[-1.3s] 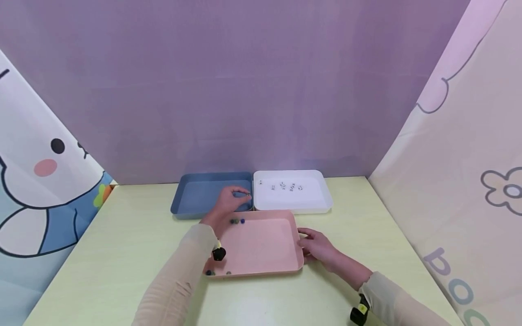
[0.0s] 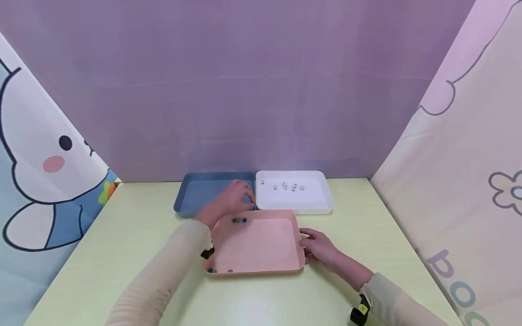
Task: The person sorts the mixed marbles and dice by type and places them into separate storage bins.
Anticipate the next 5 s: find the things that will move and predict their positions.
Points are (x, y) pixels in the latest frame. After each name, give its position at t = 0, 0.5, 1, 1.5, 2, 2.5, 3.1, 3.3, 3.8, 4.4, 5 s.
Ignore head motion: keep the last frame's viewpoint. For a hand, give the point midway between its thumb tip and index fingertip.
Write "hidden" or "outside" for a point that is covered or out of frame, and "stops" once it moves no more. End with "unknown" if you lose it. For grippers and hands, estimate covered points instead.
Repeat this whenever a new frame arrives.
dark blue marble: (245, 220) (245, 220) (245, 220) (245, 219) (244, 220) (246, 219) (251, 217) (253, 214) (254, 208) (253, 194) (253, 187)
left hand: (252, 205) (250, 213) (245, 217) (244, 220) (239, 219) (242, 219) (251, 218) (253, 216) (252, 210) (252, 195) (253, 188)

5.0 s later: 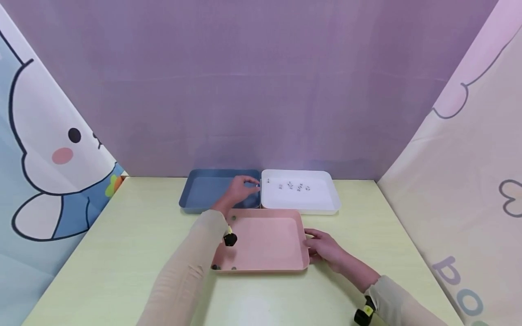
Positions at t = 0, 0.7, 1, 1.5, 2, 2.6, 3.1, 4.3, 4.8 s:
left hand: (258, 187) (257, 190) (257, 189) (254, 193) (252, 196) (240, 203) (233, 214) (227, 216) (223, 217)

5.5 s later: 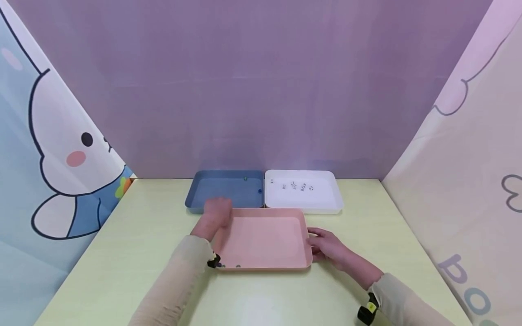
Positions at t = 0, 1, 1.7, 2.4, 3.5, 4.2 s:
green glass marble: hidden (232, 219) (239, 218) (246, 218) (256, 195) (260, 185)
left hand: (223, 220) (227, 216) (243, 219) (242, 215) (255, 198) (259, 186)

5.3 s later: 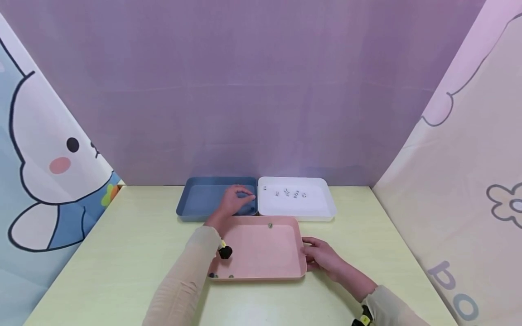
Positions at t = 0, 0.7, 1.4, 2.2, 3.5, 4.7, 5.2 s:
green glass marble: (270, 225) (270, 225) (270, 225) (271, 229) (255, 201) (252, 195) (253, 195)
left hand: (252, 197) (262, 209) (269, 224) (268, 224) (258, 203) stops

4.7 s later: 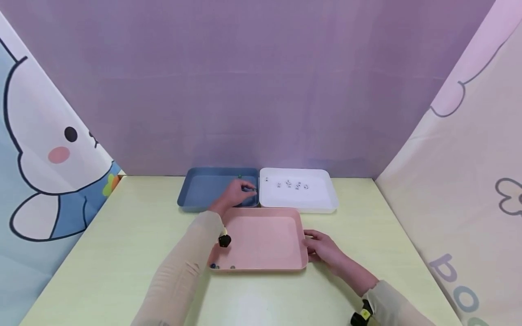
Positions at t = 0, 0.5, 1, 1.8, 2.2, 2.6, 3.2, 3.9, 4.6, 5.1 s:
clear greenish marble: (232, 267) (232, 267) (232, 267) (232, 267) (232, 267) (232, 267) (234, 266) (235, 246) (233, 220) (237, 198)
left hand: (255, 191) (256, 193) (255, 190) (257, 216) (243, 255) (235, 268) (235, 268) (231, 249) (230, 225) (237, 202)

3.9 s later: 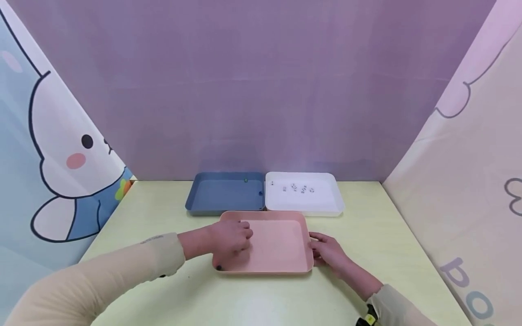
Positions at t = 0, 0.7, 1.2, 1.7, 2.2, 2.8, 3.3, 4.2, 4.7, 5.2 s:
clear greenish marble: (241, 248) (238, 223) (242, 201) (253, 190) (260, 186) (261, 188) (262, 190) (261, 208) stops
left hand: (237, 251) (236, 227) (242, 205) (254, 192) (259, 186) (260, 189) (262, 191) (254, 203) (245, 227) (229, 246)

